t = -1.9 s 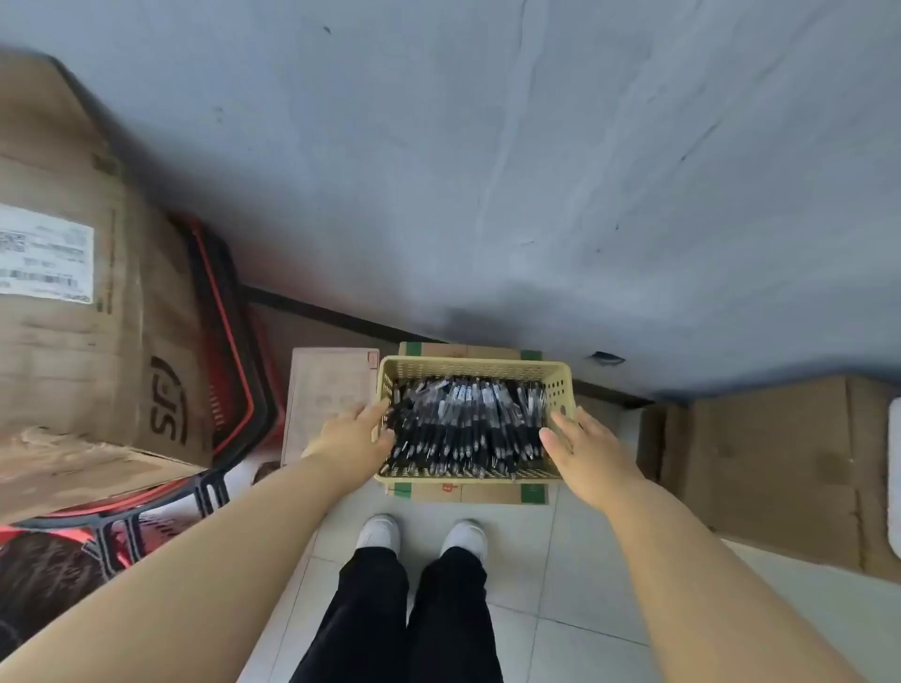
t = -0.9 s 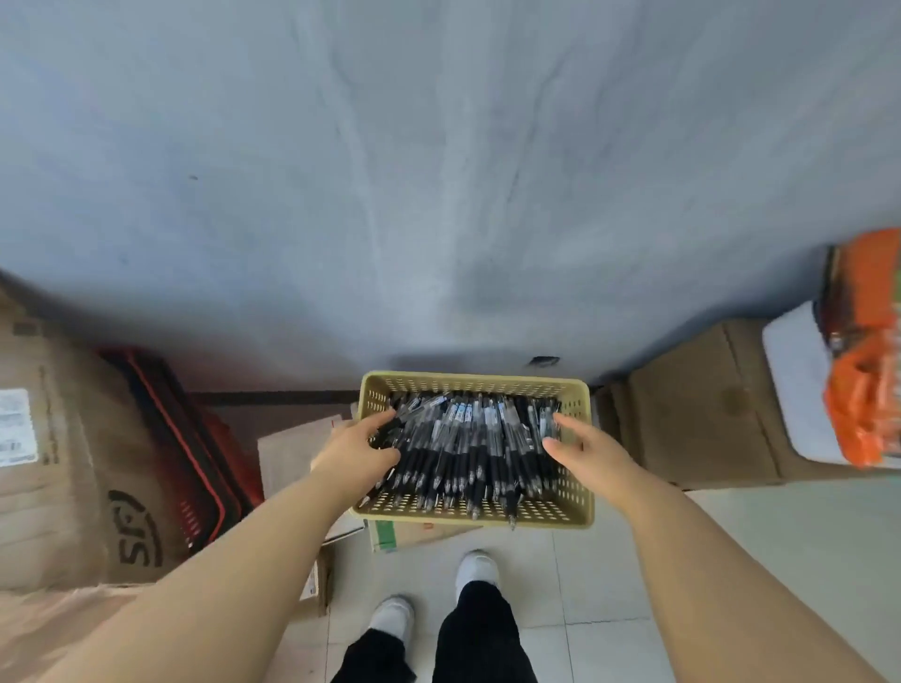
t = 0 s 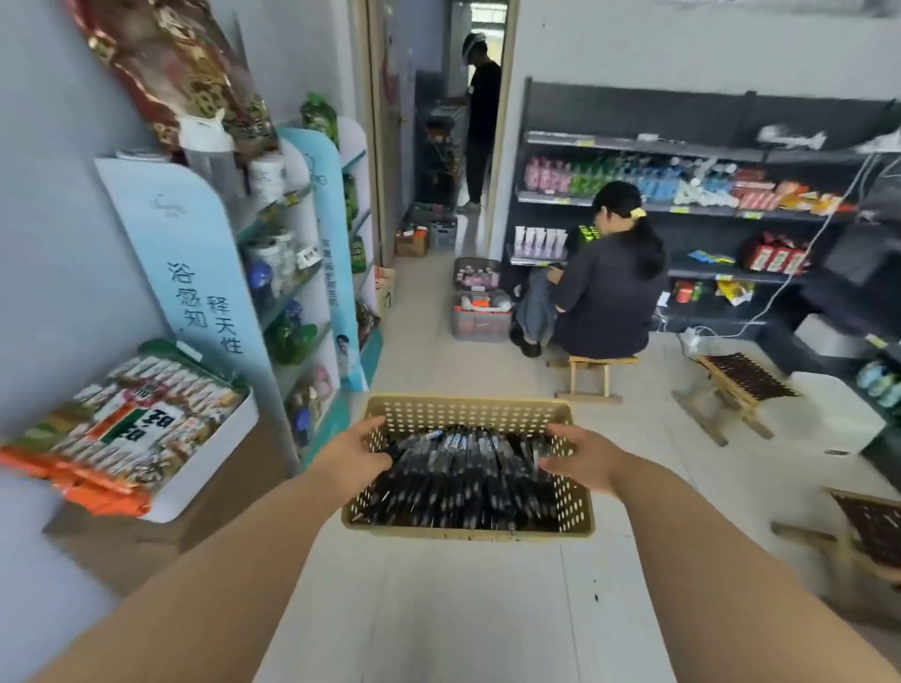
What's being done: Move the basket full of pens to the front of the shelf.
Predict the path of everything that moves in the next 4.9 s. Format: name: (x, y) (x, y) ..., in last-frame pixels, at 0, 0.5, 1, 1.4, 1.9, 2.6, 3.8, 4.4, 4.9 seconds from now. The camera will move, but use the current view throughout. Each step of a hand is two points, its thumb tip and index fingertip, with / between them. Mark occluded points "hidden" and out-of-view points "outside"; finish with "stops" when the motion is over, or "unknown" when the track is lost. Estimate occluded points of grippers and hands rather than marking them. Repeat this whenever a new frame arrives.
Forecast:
yellow plastic basket of pens: (467, 468) (730, 447) (789, 382) (851, 368) (900, 324) outside outside outside outside
left hand: (394, 456)/(390, 413) (663, 410)/(662, 379) (747, 346)/(755, 331) (817, 334)/(819, 323) (858, 302)/(862, 293) outside outside outside outside
right hand: (541, 460)/(549, 425) (805, 466)/(818, 446) (852, 414)/(876, 410) outside outside outside outside outside outside

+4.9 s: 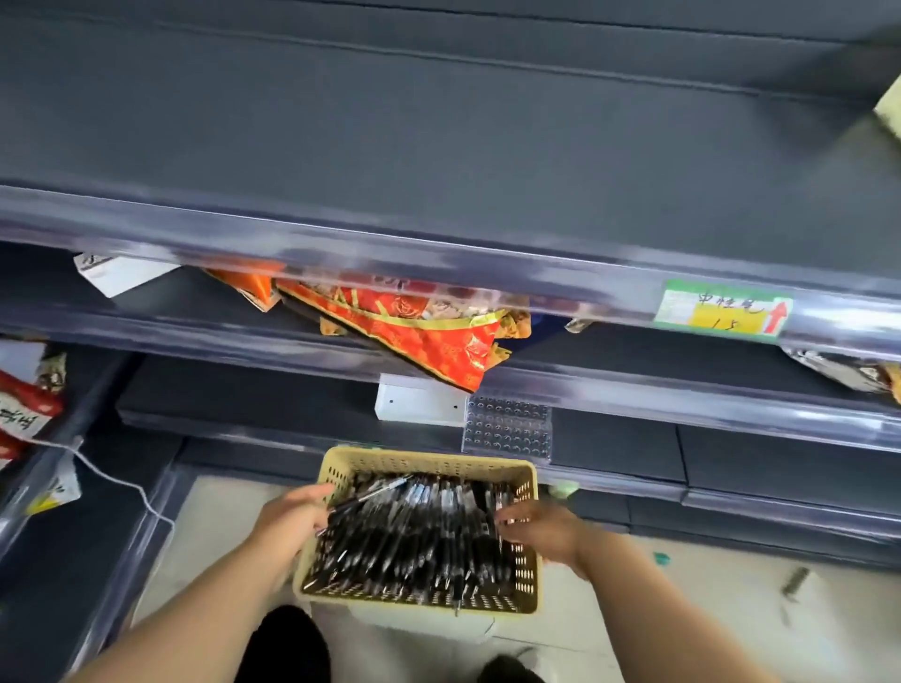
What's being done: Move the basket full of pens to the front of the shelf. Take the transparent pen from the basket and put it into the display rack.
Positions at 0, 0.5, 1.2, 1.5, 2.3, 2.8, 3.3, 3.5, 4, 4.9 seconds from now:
yellow plastic basket of pens: (420, 531) (405, 535) (429, 531) (429, 544) (433, 528) (437, 511) stops
transparent pen with black grip: (366, 496) (361, 504) (371, 539) (377, 545) (399, 529) (400, 508) (409, 501) (409, 500) (404, 510) (529, 398)
left hand: (321, 531)/(339, 486) (322, 524)/(342, 498) (345, 548)/(354, 530) (356, 545)/(366, 532) (382, 540)/(390, 525) (389, 518)/(393, 514) (394, 508)/(394, 502) (389, 509)/(392, 506) (393, 512)/(398, 510) (529, 420)/(535, 409)
right hand: (497, 528)/(493, 512) (455, 535)/(452, 537) (462, 563)/(462, 567) (470, 561)/(470, 569) (472, 547)/(478, 553) (475, 529)/(482, 538) (471, 529)/(474, 528) (468, 529)/(474, 528) (457, 558)/(468, 570) (565, 403)/(569, 400)

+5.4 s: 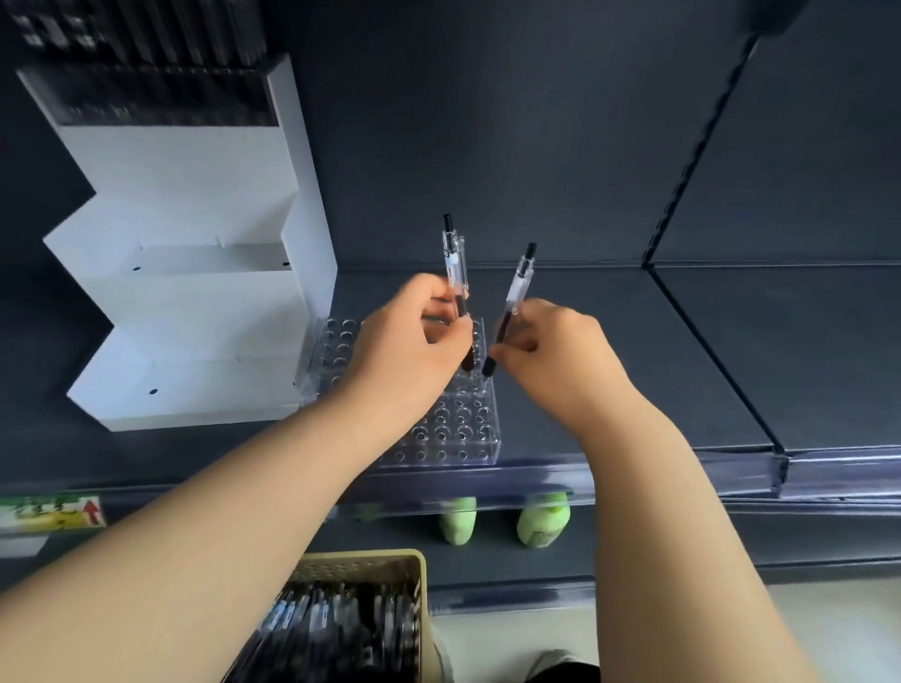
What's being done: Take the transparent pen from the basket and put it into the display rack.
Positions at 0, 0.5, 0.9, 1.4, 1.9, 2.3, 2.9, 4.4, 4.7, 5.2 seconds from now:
transparent pen with black grip: (510, 310) (491, 342) stops
transparent pen with black grip: (458, 292) (467, 295) (477, 305) (471, 314) (473, 314) (492, 332) (489, 349) stops
left hand: (470, 313)/(471, 294) (475, 323)/(476, 299) (481, 330)/(482, 303) (476, 339)/(478, 314) (479, 339)/(480, 315) (492, 357)/(499, 339) (485, 376)/(484, 364) (293, 483)/(317, 431) outside/(137, 633) outside/(208, 677)
right hand: (492, 342)/(500, 334) (480, 343)/(485, 338) (486, 346)/(477, 338) (492, 343)/(482, 347) (484, 346)/(479, 346) (521, 354)/(501, 330) (529, 359)/(504, 342) (462, 459)/(465, 459) (314, 636)/(328, 622) (257, 681)/(285, 669)

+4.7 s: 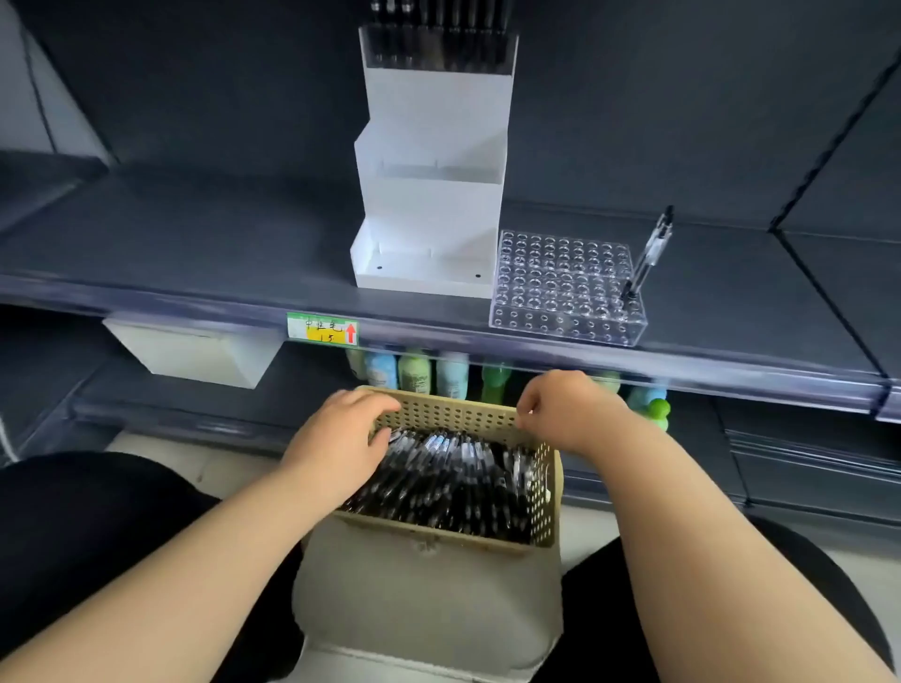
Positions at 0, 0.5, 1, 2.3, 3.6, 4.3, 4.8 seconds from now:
transparent pen with black grip: hidden hidden hidden (707, 195) (645, 265) (643, 267) (654, 277)
transparent pen with black grip: hidden hidden hidden (597, 215) (627, 235) (621, 243) (631, 250)
left hand: (389, 424)/(400, 398) (401, 469)/(403, 464) (419, 462)/(411, 458) (604, 243)/(602, 228) (627, 263)/(628, 245) (620, 271)/(625, 255) (631, 279)/(637, 261)
right hand: (516, 416)/(518, 416) (439, 469)/(452, 473) (433, 468)/(452, 484) (682, 218)/(690, 218) (641, 261)/(650, 278) (641, 275)/(651, 296) (636, 282)/(653, 303)

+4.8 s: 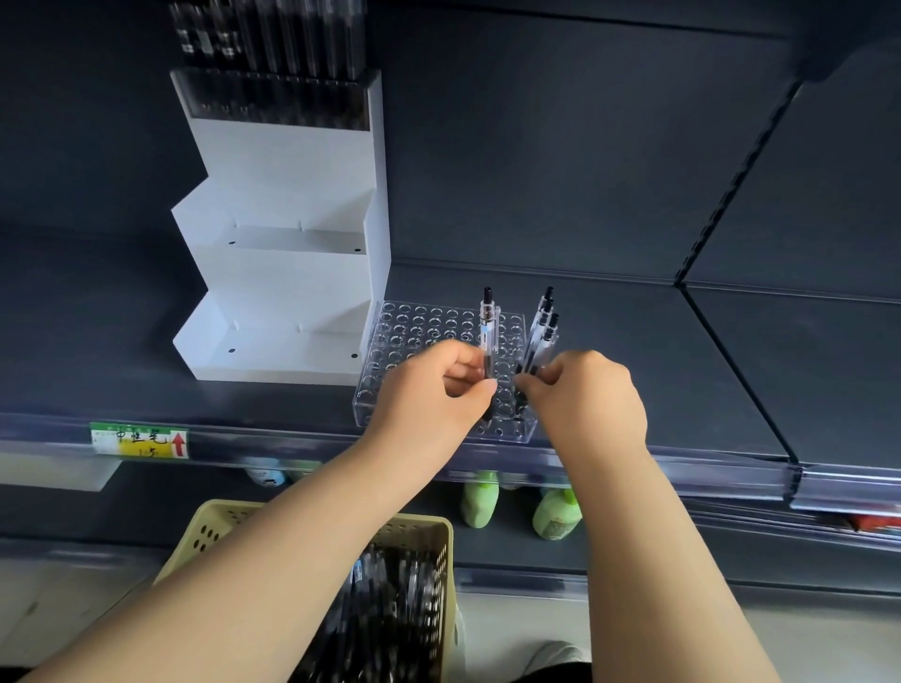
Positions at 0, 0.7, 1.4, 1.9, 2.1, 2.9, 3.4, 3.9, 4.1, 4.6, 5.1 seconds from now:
transparent pen with black grip: (489, 353) (528, 374) (537, 377) stops
transparent pen with black grip: hidden hidden hidden hidden hidden hidden (304, 571) (281, 500) (375, 345) (489, 250) (499, 297)
transparent pen with black grip and blue label: hidden hidden hidden hidden hidden hidden hidden (232, 500) (274, 381) (432, 270) (452, 283)
left hand: (500, 379)/(499, 363) (531, 393)/(529, 379) (531, 398)/(526, 385) (324, 489)/(334, 457) (234, 584)/(247, 545) (265, 603)/(277, 584) (278, 590)/(302, 572) (273, 504)/(273, 460) (322, 390)/(311, 355) (455, 280)/(449, 257) (472, 300)/(469, 274)
right hand: (517, 370)/(539, 394) (556, 388)/(560, 391) (543, 391)/(557, 394) (469, 474)/(493, 469) (400, 533)/(421, 517) (302, 603)/(318, 599) (277, 605)/(292, 620) (310, 471)/(314, 500) (408, 329)/(440, 305) (544, 230)/(547, 215) (532, 253)/(534, 269)

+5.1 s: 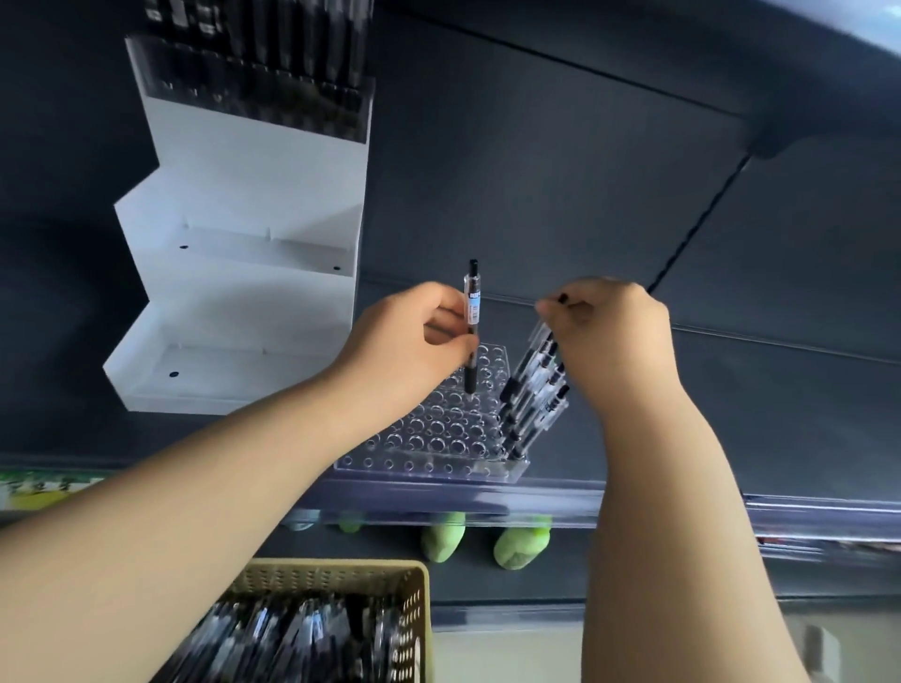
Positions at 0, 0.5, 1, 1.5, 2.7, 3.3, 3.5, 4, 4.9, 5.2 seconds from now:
transparent pen with black grip: (534, 349) (520, 345) (507, 372) (515, 379) (515, 379) hidden hidden hidden hidden hidden
transparent pen with black grip and blue label: (472, 325) (473, 335) (479, 337) (497, 350) (509, 375) stops
transparent pen with black grip: hidden hidden hidden hidden hidden hidden hidden hidden (309, 624) (307, 589)
transparent pen with black grip: hidden hidden hidden hidden hidden hidden hidden hidden (259, 644) (276, 569)
left hand: (482, 340)/(486, 316) (483, 345)/(486, 323) (488, 350)/(491, 327) (499, 364)/(503, 338) (499, 392)/(494, 376) (266, 536)/(290, 478) (198, 639)/(225, 590) outside/(225, 660) outside/(220, 666) (277, 594)/(272, 578)
right hand: (543, 296)/(543, 312) (528, 293)/(528, 307) (516, 331)/(514, 334) (523, 319)/(522, 316) (553, 303)/(542, 309) (372, 464)/(366, 445) (313, 614)/(315, 590) outside/(297, 670) (293, 669)/(320, 651) (296, 578)/(313, 579)

